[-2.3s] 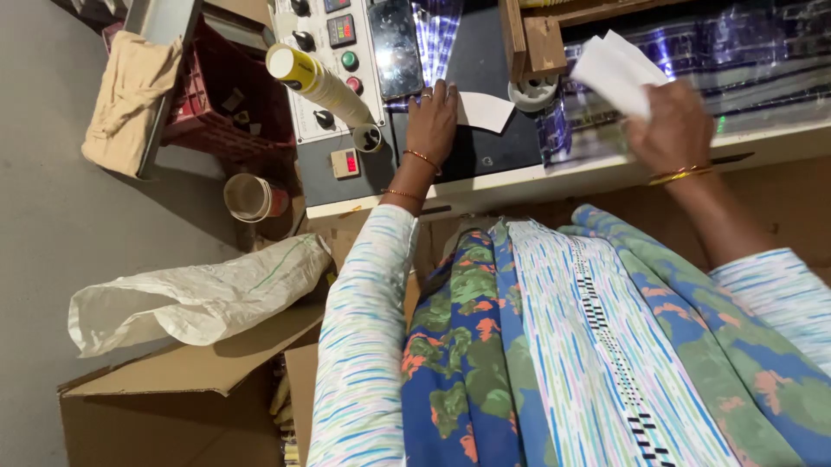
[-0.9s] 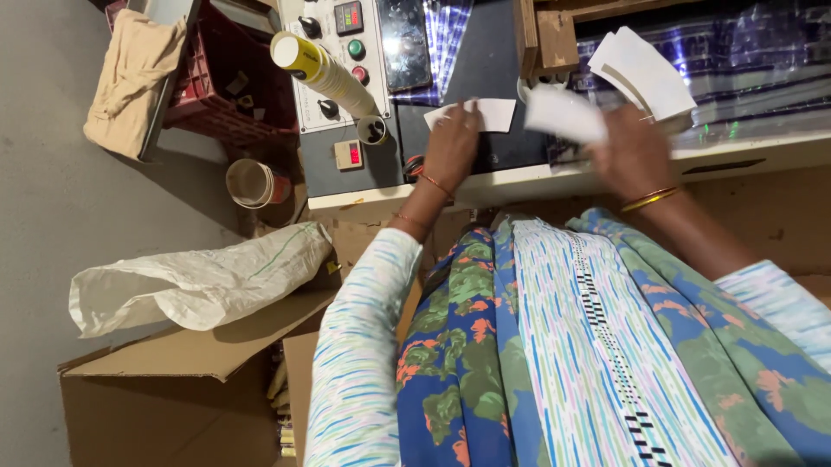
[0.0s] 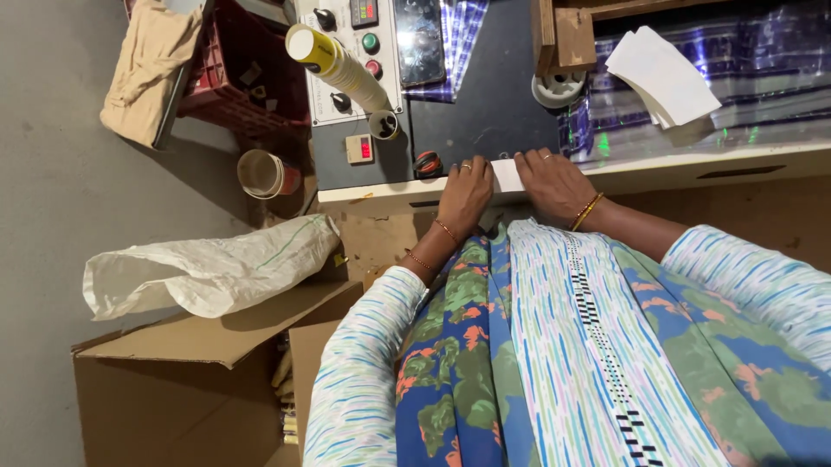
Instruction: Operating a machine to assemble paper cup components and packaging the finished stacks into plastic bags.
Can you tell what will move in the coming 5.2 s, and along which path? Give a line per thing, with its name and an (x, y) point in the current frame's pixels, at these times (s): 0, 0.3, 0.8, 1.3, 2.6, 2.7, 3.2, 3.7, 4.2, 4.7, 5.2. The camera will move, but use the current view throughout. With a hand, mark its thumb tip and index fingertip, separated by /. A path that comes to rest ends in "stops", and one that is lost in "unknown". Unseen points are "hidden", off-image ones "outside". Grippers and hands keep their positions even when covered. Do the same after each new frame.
stack of white paper cup blanks: (662, 75) (662, 75) (687, 113) (668, 134) (458, 113) (446, 120) (469, 60) outside (434, 56) (522, 16) (532, 112)
left hand: (482, 181)/(482, 164) (487, 181)/(488, 173) (650, 109)/(703, 64) (637, 154)/(673, 99) (450, 128)/(443, 98) (468, 124)/(439, 96) (458, 91)/(439, 72) (405, 45)/(376, 6) (416, 101)/(405, 28) (554, 118)/(566, 84) (505, 129)/(514, 96)
right hand: (531, 181)/(520, 151) (539, 184)/(529, 162) (675, 138)/(712, 109) (647, 156)/(675, 117) (481, 120)/(457, 95) (452, 132)/(428, 103) (482, 75)/outside (439, 42)/outside (482, 114)/outside (519, 72)/(546, 31) (549, 126)/(543, 88)

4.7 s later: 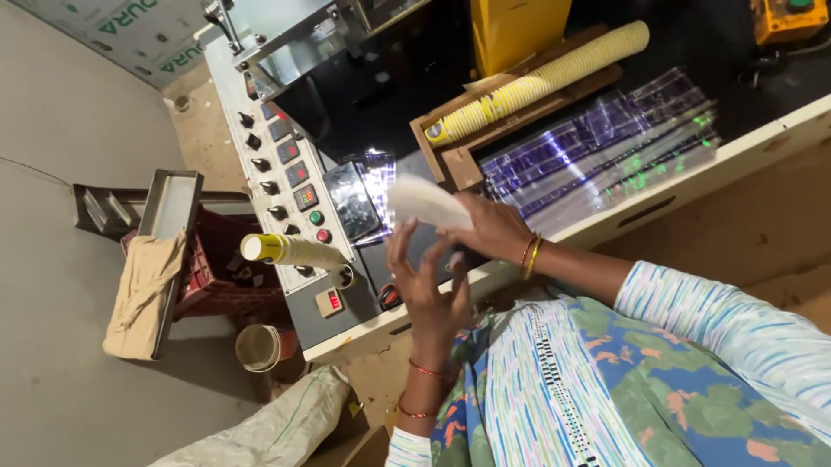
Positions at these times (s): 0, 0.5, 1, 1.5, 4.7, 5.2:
stack of white paper cup blanks: (428, 204) (471, 259) (468, 262) outside hidden hidden
left hand: (461, 261)/(453, 239) (459, 276)/(455, 250) (481, 271)/(464, 241) outside (481, 262)/(471, 260) (520, 461)/(509, 460)
right hand: (442, 236)/(452, 206) (492, 264)/(474, 240) (491, 264)/(459, 252) (690, 250)/(710, 212) unknown

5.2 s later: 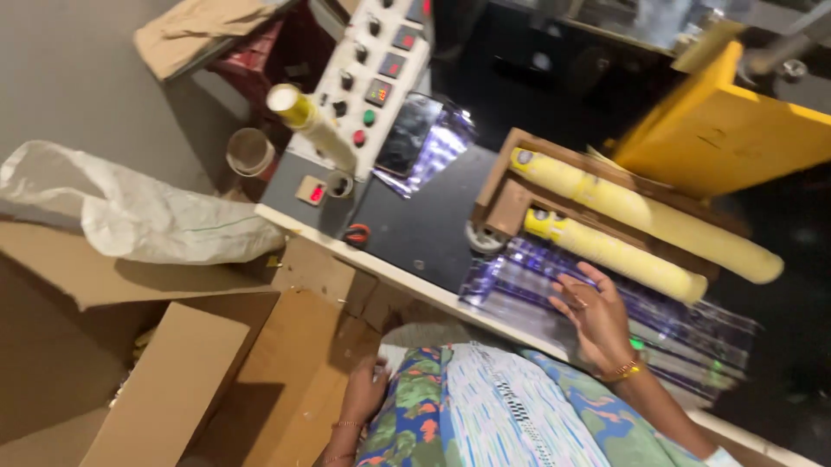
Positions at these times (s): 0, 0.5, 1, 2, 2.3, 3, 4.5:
beige cloth: (201, 29) (201, 29) (201, 29) (201, 29) (201, 29) (201, 29) outside
left hand: (387, 371)/(383, 364) (311, 385)/(312, 387) (207, 305)/(215, 298) (213, 200)/(216, 195) (204, 171)/(207, 174) (295, 61)/(301, 77) (331, 50)/(322, 54)
right hand: (573, 282)/(581, 267) (342, 246)/(340, 236) (226, 181)/(223, 172) (267, 161)/(274, 161) (319, 164)/(324, 166) (334, 114)/(341, 116) (348, 62)/(363, 58)

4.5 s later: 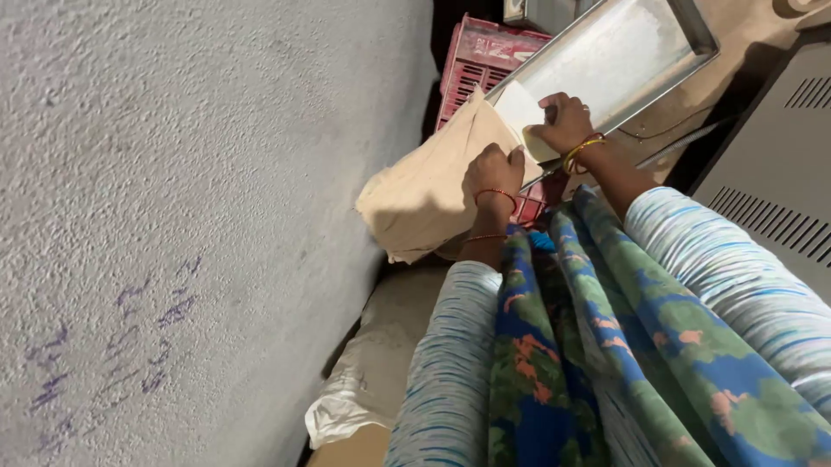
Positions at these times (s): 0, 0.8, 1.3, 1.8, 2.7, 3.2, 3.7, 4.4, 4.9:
thick stack of white paper cup blanks: (522, 114) (510, 128) (503, 135) (508, 123) (665, 28) (666, 21) (722, 13) (528, 360) (595, 426)
beige cloth: (435, 182) (441, 183) (443, 180) (440, 179) (440, 163) (435, 179) (469, 144) (479, 218) (479, 218)
left hand: (523, 148)/(502, 161) (506, 169)/(499, 178) (497, 174)/(492, 183) (500, 174)/(496, 182) (391, 214)/(365, 217) (389, 212)/(383, 211) (418, 198)/(389, 198) (541, 423)/(512, 295) outside/(574, 384)
right hand: (528, 130)/(544, 104) (515, 134)/(528, 118) (501, 169)/(516, 102) (503, 164)/(536, 91) (634, 53)/(668, 7) (655, 43)/(678, 4) (717, 37)/outside (558, 427)/(516, 357) outside/(594, 411)

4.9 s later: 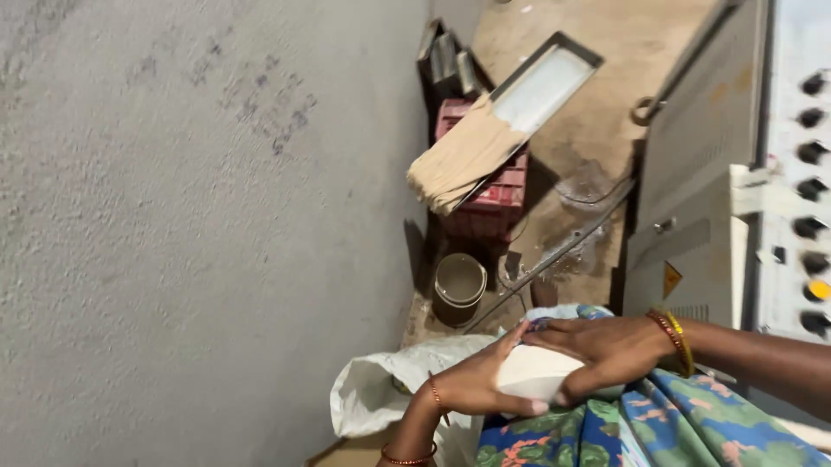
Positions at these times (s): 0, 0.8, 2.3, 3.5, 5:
thick stack of white paper cup blanks: (536, 372) (484, 318) outside (808, 246) (808, 246)
bunch of white paper cup blanks: hidden hidden hidden (820, 337) outside
left hand: (538, 414)/(516, 317) (474, 342)/(449, 307) (823, 293)/(793, 256) (751, 331)/(750, 324) (742, 326)/(741, 321)
right hand: (569, 399)/(529, 330) (516, 331)/(510, 298) outside (818, 351)/(815, 333) (808, 350)/(808, 331)

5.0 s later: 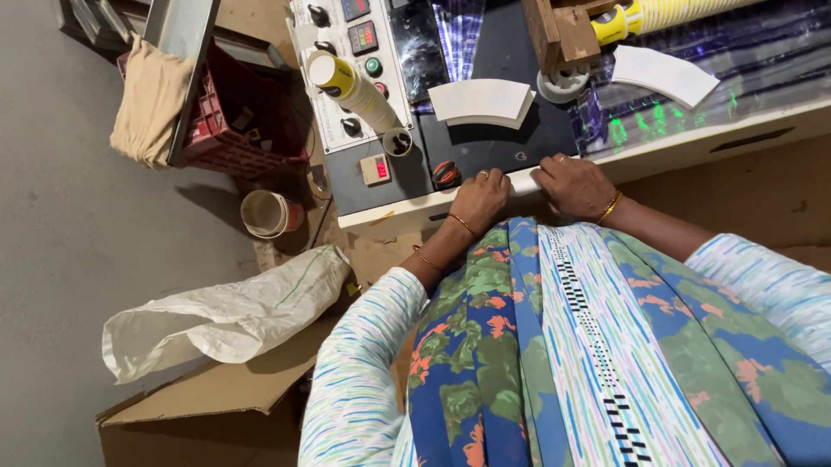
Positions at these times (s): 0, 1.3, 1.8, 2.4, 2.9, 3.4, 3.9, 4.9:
small bunch of white paper cup blanks: hidden (519, 172) (635, 72) hidden hidden hidden hidden hidden
small bunch of white paper cup blanks: hidden hidden hidden (523, 173) (529, 171) (656, 64) hidden hidden
left hand: (498, 191)/(497, 185) (497, 183)/(495, 177) (447, 109)/(443, 82) (495, 178)/(492, 166) (503, 176)/(503, 171) (448, 99)/(447, 80) (491, 175)/(486, 162) (500, 178)/(495, 171)
right hand: (546, 191)/(539, 173) (544, 180)/(530, 152) (644, 111)/(664, 76) (544, 185)/(534, 148) (555, 177)/(551, 162) (664, 101)/(696, 60) (542, 183)/(531, 146) (538, 171)/(530, 148)

